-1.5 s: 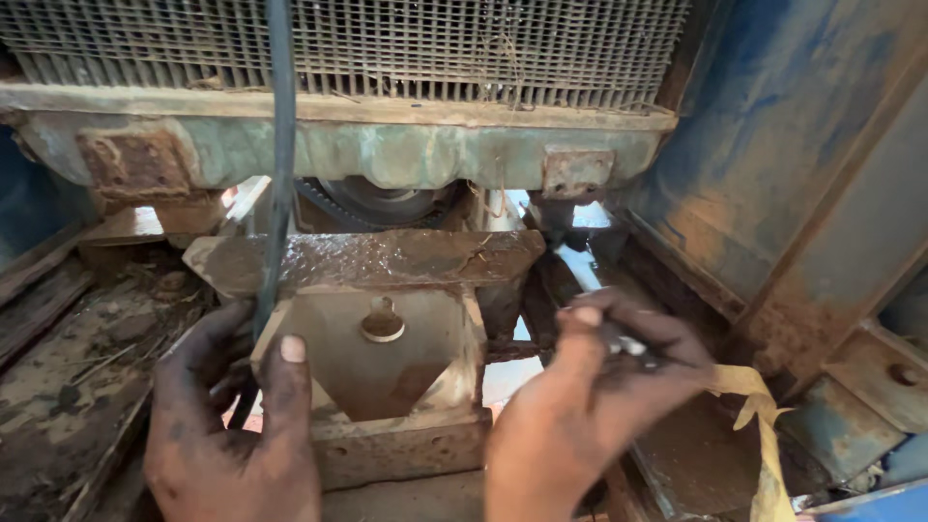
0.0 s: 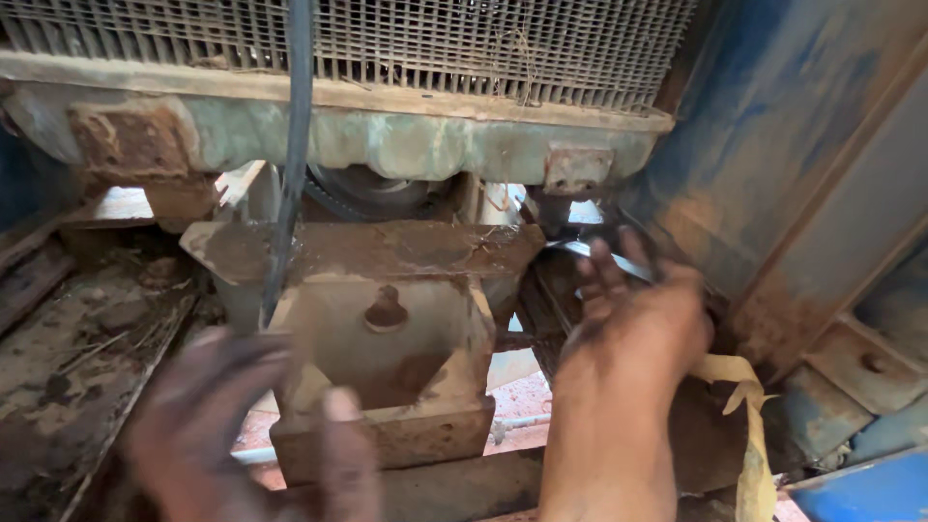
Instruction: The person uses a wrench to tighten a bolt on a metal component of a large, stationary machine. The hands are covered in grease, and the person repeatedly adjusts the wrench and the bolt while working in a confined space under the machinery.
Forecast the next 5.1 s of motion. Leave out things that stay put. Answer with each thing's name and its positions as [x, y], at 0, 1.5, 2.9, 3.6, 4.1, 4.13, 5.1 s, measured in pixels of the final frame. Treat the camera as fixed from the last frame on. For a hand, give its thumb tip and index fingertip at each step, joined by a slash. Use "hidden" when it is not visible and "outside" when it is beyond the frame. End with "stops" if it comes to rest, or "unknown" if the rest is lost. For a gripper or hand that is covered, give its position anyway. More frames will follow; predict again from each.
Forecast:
silver open-end wrench: [615, 261] [619, 267] [527, 277] [642, 280] [637, 258] [638, 260] [625, 239]
left hand: [338, 362]/[275, 331] [554, 316]/[555, 293] [506, 373]/[453, 335] [394, 329]/[349, 299] [399, 334]/[367, 309] [399, 335]/[365, 310] [396, 337]/[369, 323]
right hand: [659, 252]/[648, 232] [669, 270]/[647, 253] [499, 280]/[527, 250] [650, 295]/[672, 257] [679, 258]/[663, 239] [676, 257]/[662, 238] [655, 220]/[645, 212]

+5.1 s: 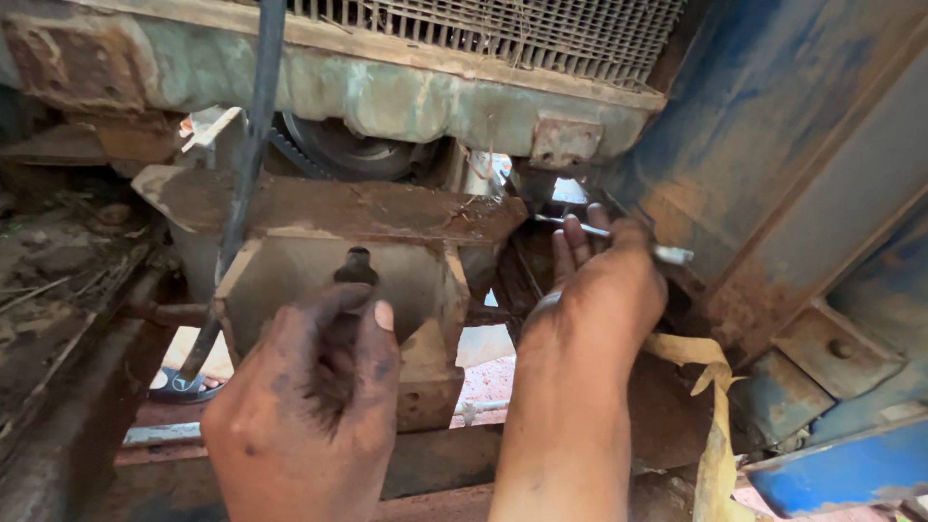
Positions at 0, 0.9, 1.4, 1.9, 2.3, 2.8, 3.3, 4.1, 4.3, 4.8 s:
silver open-end wrench: [603, 233] [596, 257] [590, 251] [580, 245] [553, 245] [509, 257] [508, 256] [507, 283] [502, 270] [502, 268]
right hand: [632, 217]/[623, 209] [662, 268]/[628, 253] [642, 255]/[611, 224] [634, 237]/[601, 212] [533, 262]/[554, 231] [471, 270]/[513, 236] [467, 260]/[498, 233] [469, 264]/[486, 272] [463, 263]/[490, 250] [470, 262]/[499, 249]

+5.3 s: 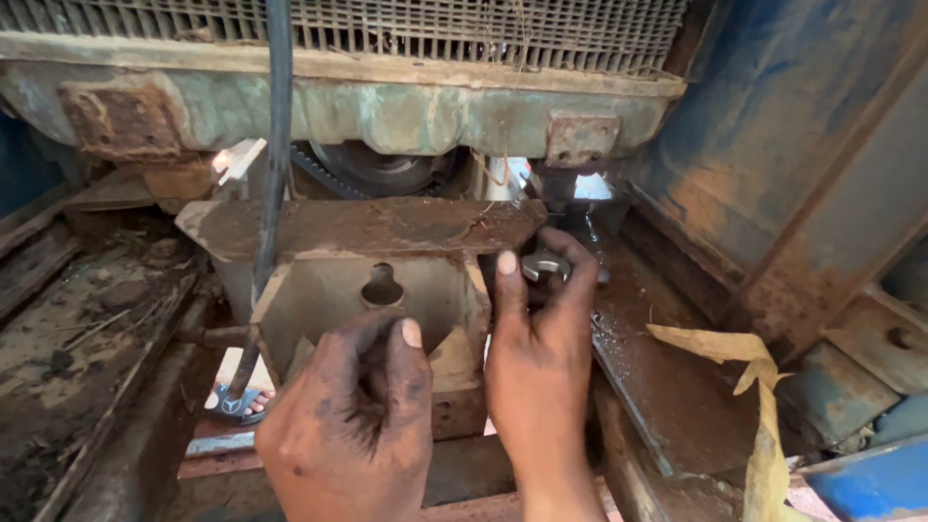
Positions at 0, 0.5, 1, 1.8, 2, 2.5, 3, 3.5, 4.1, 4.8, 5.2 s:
silver open-end wrench: [544, 262] [537, 276] [531, 292] [537, 289] [551, 263] [583, 269] [577, 262] [571, 268] [591, 267] [586, 256] [609, 243]
right hand: [503, 254]/[537, 230] [501, 274]/[534, 260] [500, 290]/[502, 285] [502, 275]/[507, 280] [527, 269]/[521, 288] [572, 267]/[586, 235] [613, 292]/[586, 272] [560, 289]/[584, 284] [589, 298]/[614, 282] [598, 274]/[610, 268] [628, 234]/[593, 232]

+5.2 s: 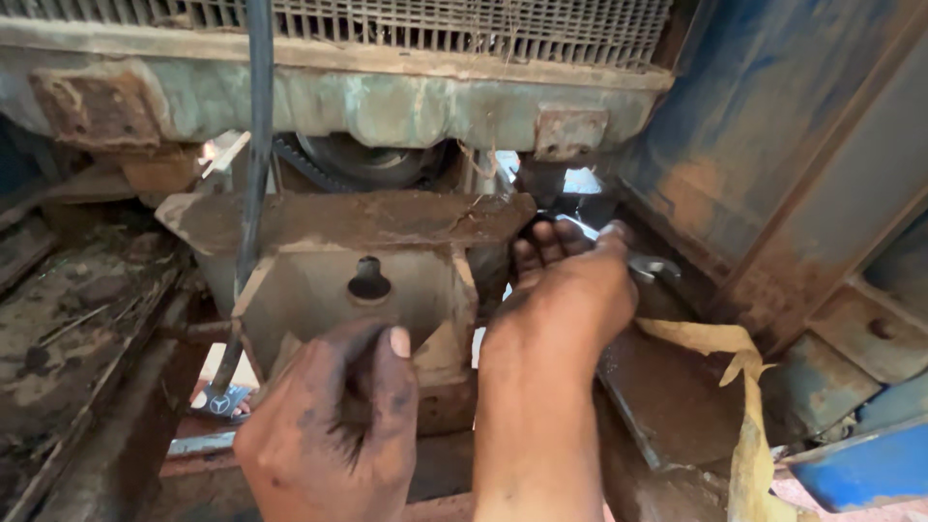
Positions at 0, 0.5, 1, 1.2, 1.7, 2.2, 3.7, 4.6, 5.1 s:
silver open-end wrench: [599, 239] [600, 237] [624, 275] [638, 309] [601, 343] [604, 287] [583, 267] [588, 254] [600, 255]
left hand: [392, 335]/[376, 325] [400, 339]/[384, 331] [476, 336]/[462, 292] [535, 324]/[529, 235] [582, 356]/[603, 275] [615, 340]/[585, 240] [586, 301]/[596, 256] [665, 308]/[639, 266] [683, 315]/[657, 270]
right hand: [617, 230]/[583, 228] [581, 216]/[558, 220] [600, 274]/[602, 251] [604, 297]/[588, 287] [566, 381]/[586, 319] [622, 378]/[685, 295] [612, 379]/[689, 326] [878, 415]/[850, 339] [865, 358]/[795, 303]

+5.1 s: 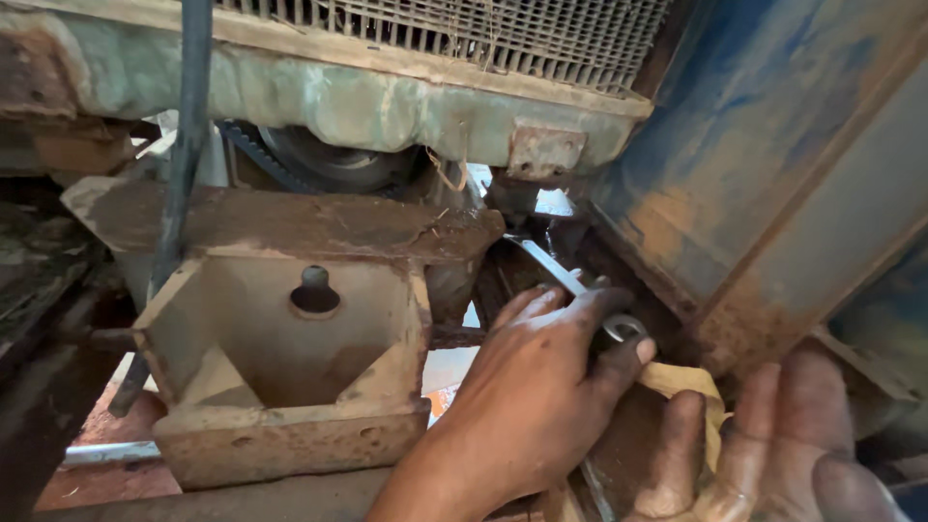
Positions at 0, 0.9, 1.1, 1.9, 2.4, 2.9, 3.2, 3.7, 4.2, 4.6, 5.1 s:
silver open-end wrench: [567, 280] [565, 277] [575, 280] [555, 268] [546, 269] [517, 257] [522, 277] [549, 288] [520, 291] [495, 294] [491, 277]
left hand: [644, 349]/[621, 300] [625, 333]/[592, 280] [617, 389]/[606, 286] [598, 323]/[589, 278] [620, 324]/[583, 308] [528, 294]/[526, 270] [484, 324]/[508, 277] [456, 346]/[500, 313] [449, 313]/[509, 280] [473, 302]/[509, 257] [480, 300]/[509, 271]
right hand: [811, 401]/[749, 341] [787, 459]/[748, 394] [728, 438]/[686, 393] [659, 476]/[641, 407] [631, 403]/[673, 350] [532, 270]/[596, 227] [445, 297]/[526, 260] [418, 282]/[488, 264] [536, 255]/[545, 225] [573, 267]/[536, 215] [580, 296]/[571, 248]

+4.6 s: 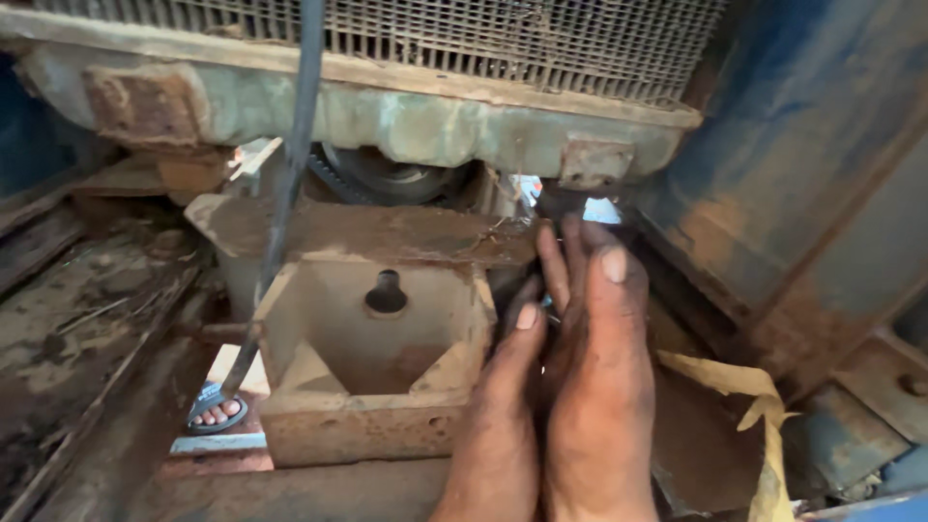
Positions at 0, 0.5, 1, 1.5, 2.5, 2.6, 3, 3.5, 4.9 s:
silver open-end wrench: [547, 302] [542, 285] [548, 288] [555, 319] [587, 286] [590, 286] [613, 281] [610, 275] [555, 283]
left hand: [528, 308]/[559, 266] [532, 308]/[558, 280] [585, 302]/[553, 284] [586, 331]/[568, 307] [630, 347]/[611, 307] [634, 348]/[614, 309] [689, 344]/[637, 283] [696, 336]/[639, 278] [591, 297]/[555, 273]
right hand: [629, 274]/[586, 225] [636, 303]/[623, 257] [499, 492]/[507, 452] [537, 495]/[546, 435] [537, 510]/[559, 463] [545, 511]/[563, 458] outside/[563, 466] [547, 514]/[559, 452] [580, 492]/[570, 428]

